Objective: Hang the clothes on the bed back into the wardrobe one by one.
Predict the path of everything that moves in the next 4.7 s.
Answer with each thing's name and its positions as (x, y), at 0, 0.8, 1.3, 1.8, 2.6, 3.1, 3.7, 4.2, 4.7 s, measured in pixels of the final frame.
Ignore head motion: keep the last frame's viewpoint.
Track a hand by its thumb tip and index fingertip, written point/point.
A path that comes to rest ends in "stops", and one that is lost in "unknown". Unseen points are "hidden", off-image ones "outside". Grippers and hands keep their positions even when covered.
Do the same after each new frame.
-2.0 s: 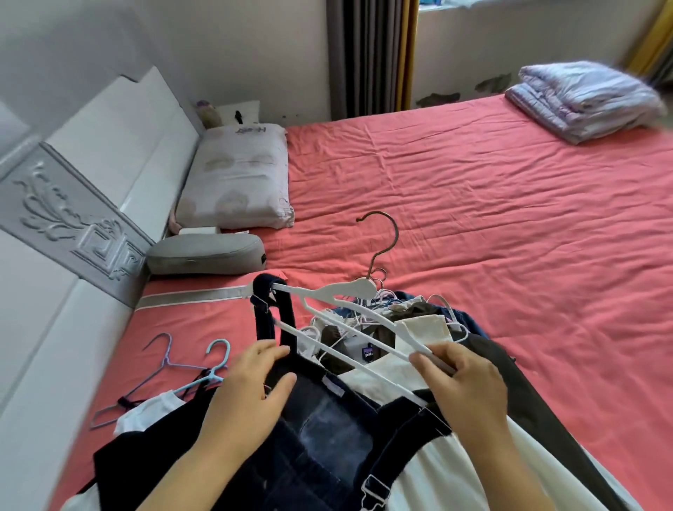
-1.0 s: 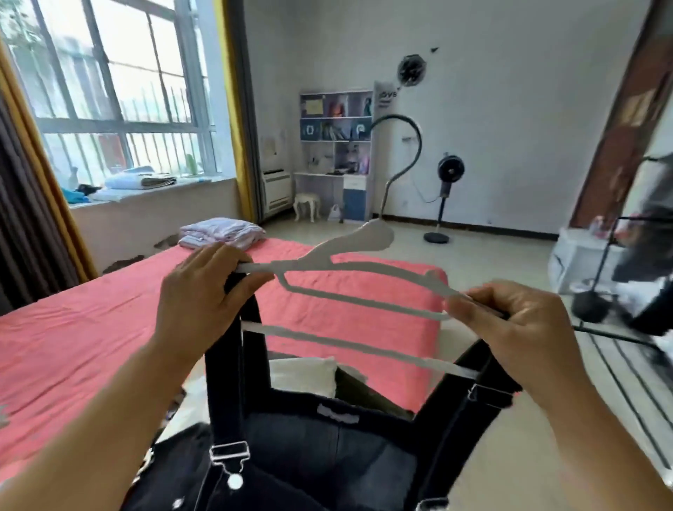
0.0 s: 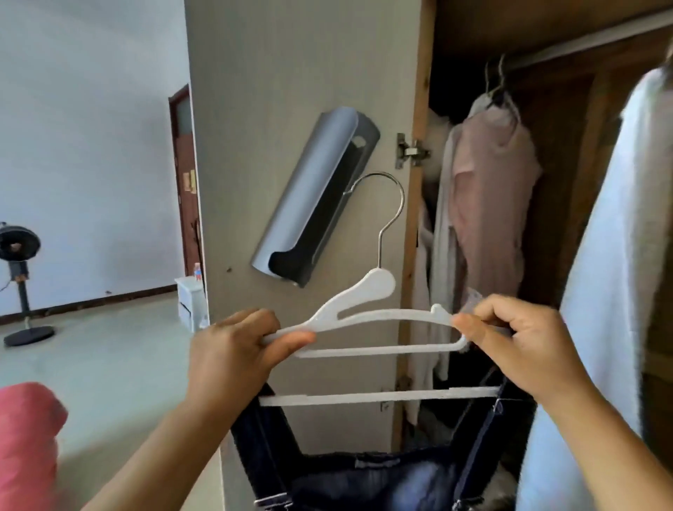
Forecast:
white pleated skirt on a wire hanger: (610, 306) (610, 306) (610, 306) (610, 306) (610, 306) (610, 306) (610, 306) outside outside
dark denim overalls on a white hanger: (368, 479) (544, 440) (622, 392) outside (626, 342) (580, 236) (611, 203) (644, 170) (638, 168)
left hand: (306, 323)/(262, 349) (479, 268)/(451, 279) (580, 242)/(544, 265) outside (645, 215)/(646, 217) (632, 108)/(619, 159) (657, 83)/(640, 106) outside/(654, 80) outside/(655, 85)
right hand: (464, 309)/(469, 335) (665, 307)/(672, 326) outside outside (653, 244)/(653, 236) (595, 173)/(598, 168) (670, 106)/outside outside outside

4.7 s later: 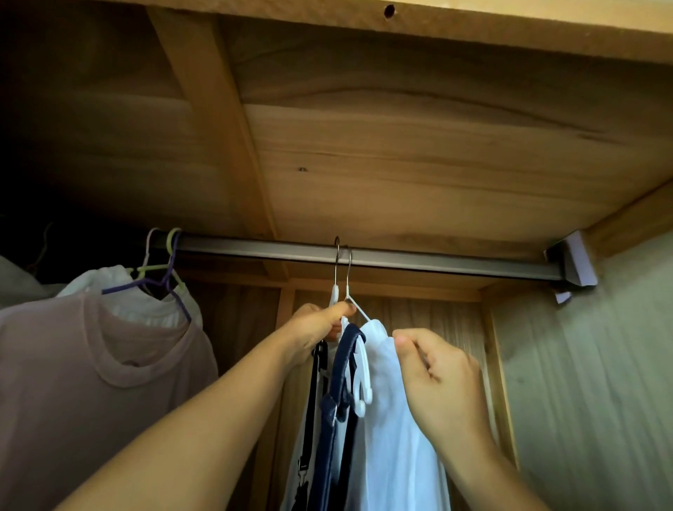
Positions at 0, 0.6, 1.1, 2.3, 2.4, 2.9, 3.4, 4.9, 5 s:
white pleated skirt on a wire hanger: (397, 437) (378, 510) outside stops
dark denim overalls on a white hanger: (331, 443) outside hidden hidden hidden hidden hidden hidden hidden
left hand: (354, 303)/(336, 318) (333, 303)/(344, 338) outside unknown
right hand: (400, 338)/(386, 349) (350, 385)/(372, 342) outside unknown

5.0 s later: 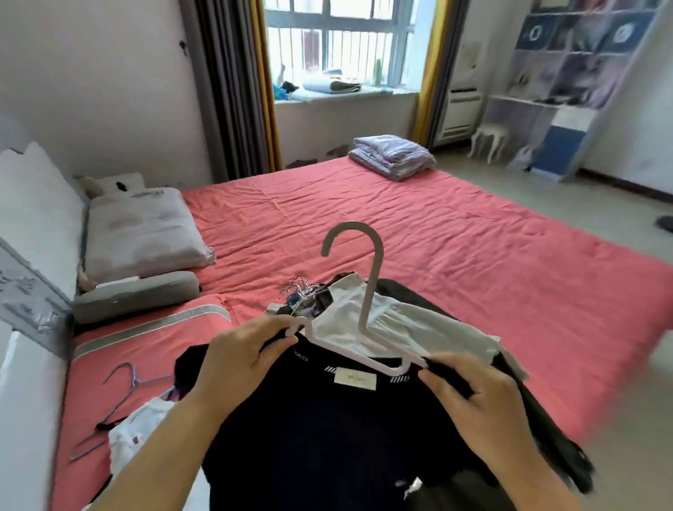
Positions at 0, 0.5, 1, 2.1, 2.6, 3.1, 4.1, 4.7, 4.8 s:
black T-shirt on a pink hanger: (326, 448) outside hidden hidden hidden hidden hidden hidden hidden
left hand: (295, 337)/(300, 320) outside unknown

